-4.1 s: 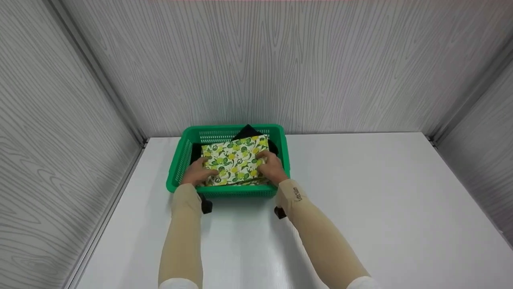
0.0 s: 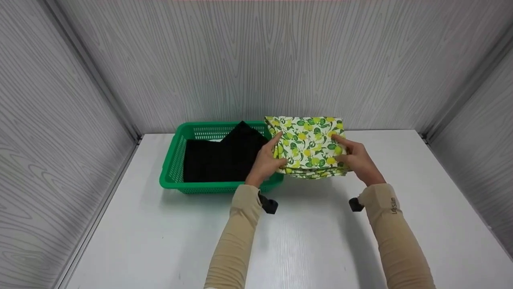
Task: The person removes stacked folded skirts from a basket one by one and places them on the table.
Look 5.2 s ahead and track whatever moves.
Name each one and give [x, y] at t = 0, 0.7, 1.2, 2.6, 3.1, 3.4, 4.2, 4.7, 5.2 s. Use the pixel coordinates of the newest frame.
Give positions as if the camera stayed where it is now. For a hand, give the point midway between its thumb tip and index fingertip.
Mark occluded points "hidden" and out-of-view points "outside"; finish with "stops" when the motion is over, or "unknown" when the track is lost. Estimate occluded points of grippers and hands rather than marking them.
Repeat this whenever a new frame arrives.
lemon-print folded skirt: [309, 146] [319, 147] [324, 154] [326, 164] stops
left hand: [281, 141] [293, 145] [299, 152] [298, 164] [313, 160] [295, 150] [245, 149] [223, 150] [205, 154]
right hand: [331, 143] [343, 143] [344, 150] [353, 158] [351, 151] [338, 144] [290, 138] [269, 142] [257, 147]

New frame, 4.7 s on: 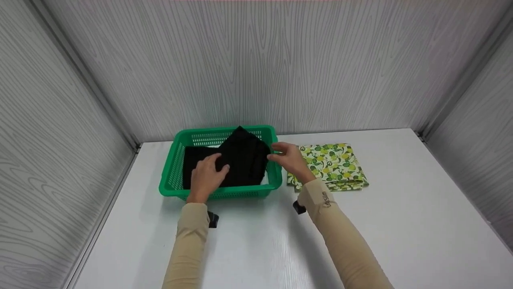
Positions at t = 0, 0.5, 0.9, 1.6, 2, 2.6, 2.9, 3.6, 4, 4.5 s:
black folded skirt: [228, 161] [228, 161] [228, 161] [226, 164] [226, 163] [226, 163] [227, 163] [231, 158] [238, 149] [253, 143]
left hand: [221, 156] [203, 161] [196, 162] [196, 163] [196, 162] [200, 163] [200, 167] [205, 154] [211, 144] unknown
right hand: [267, 146] [255, 152] [248, 160] [250, 160] [245, 162] [244, 160] [241, 161] [248, 147] [257, 137] [274, 132]

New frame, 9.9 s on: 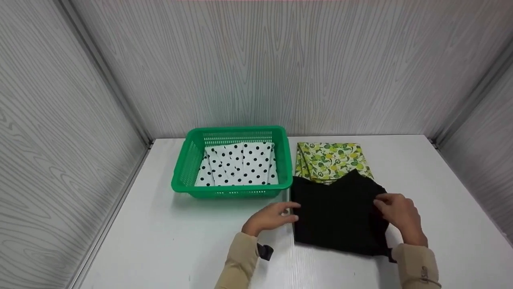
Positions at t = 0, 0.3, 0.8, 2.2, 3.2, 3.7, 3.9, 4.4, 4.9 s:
white polka-dot folded skirt: [238, 165] [238, 165] [238, 165] [238, 165] [237, 162] [238, 162] [238, 162] [238, 159] [239, 154]
left hand: [296, 207] [282, 190] [249, 163] [211, 157] [212, 162] [214, 167] [213, 167] [211, 159] [210, 153]
right hand: [368, 195] [343, 178] [298, 160] [261, 156] [257, 161] [254, 163] [253, 164] [257, 156] [261, 150]

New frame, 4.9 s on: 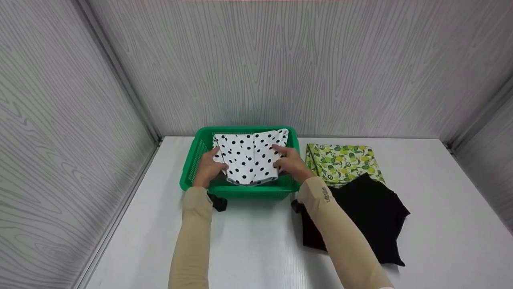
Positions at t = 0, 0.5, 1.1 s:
white polka-dot folded skirt: [250, 157] [261, 151] hidden
left hand: [219, 153] [228, 147] unknown
right hand: [270, 151] [283, 145] unknown

